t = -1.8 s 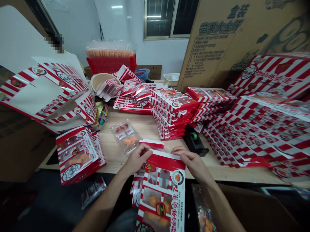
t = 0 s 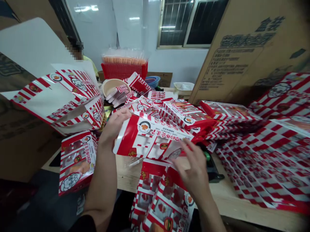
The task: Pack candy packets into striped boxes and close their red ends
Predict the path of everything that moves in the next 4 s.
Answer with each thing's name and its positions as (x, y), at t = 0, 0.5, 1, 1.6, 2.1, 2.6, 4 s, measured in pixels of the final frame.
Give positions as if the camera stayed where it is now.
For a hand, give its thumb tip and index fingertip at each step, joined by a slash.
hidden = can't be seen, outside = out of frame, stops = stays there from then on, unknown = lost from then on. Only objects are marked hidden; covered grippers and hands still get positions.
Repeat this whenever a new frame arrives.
red-and-white striped box: (151, 139) (155, 173) (168, 191) (158, 198) (179, 221) (161, 230) (173, 228)
clear candy packet: (132, 161) (133, 154) (133, 151) (119, 144) (150, 135) (149, 149) (188, 159)
left hand: (130, 116)/(126, 120) (142, 130)/(136, 131) (128, 134)/(125, 133) (106, 123)/(106, 126) (123, 117)/(123, 123) (125, 125)/(125, 128) (161, 181)/(157, 185)
right hand: (176, 161)/(182, 144) (198, 165)/(181, 152) (178, 190)/(187, 175) (180, 194)/(185, 178) (174, 169)/(176, 158) unknown

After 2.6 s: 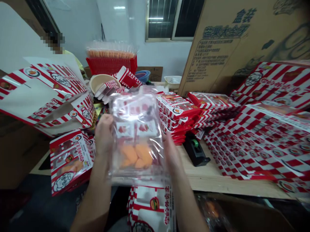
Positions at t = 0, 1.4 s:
red-and-white striped box: (153, 208) (163, 204)
clear candy packet: (138, 137) (174, 143)
left hand: (114, 118)/(114, 121) (153, 167)/(150, 172)

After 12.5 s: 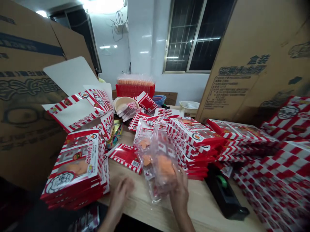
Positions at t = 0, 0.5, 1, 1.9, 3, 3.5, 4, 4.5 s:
red-and-white striped box: (125, 157) (126, 150) (139, 173) (146, 190) outside outside outside outside
clear candy packet: (165, 161) (163, 165) (170, 167) (185, 172) (191, 174) (200, 186) (200, 202) (204, 210)
right hand: (173, 178)/(172, 165) (159, 179)/(168, 166) unknown

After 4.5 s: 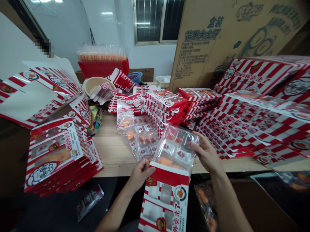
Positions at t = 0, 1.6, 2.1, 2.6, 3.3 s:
red-and-white striped box: (165, 202) (112, 136) stops
red-and-white striped box: (125, 111) (125, 111) (115, 105) (144, 168) (151, 187)
clear candy packet: (147, 143) (156, 155) (157, 156) (218, 160) (184, 174)
right hand: (192, 142)/(193, 131) (165, 152)/(167, 153) (169, 152)/(168, 151) (215, 167)/(208, 164) (185, 178)/(178, 175)

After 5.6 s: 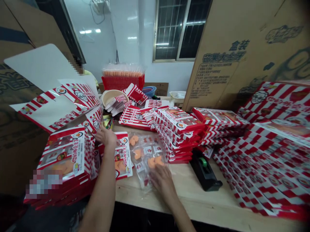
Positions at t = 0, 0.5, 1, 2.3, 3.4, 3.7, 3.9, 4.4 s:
red-and-white striped box: (137, 117) (137, 116) hidden (141, 229) outside outside outside outside
clear candy packet: (150, 166) (152, 164) (161, 194) (203, 195) (184, 178) (185, 183) (179, 181) (175, 192)
left hand: (117, 126)/(114, 126) (153, 120)/(153, 120) unknown
right hand: (152, 180)/(149, 173) (164, 166)/(166, 165) (175, 191)/(178, 191) (202, 202)/(197, 194) (183, 194)/(180, 183) (188, 207)/(180, 189) (196, 187)/(190, 166) (197, 176)/(190, 170)

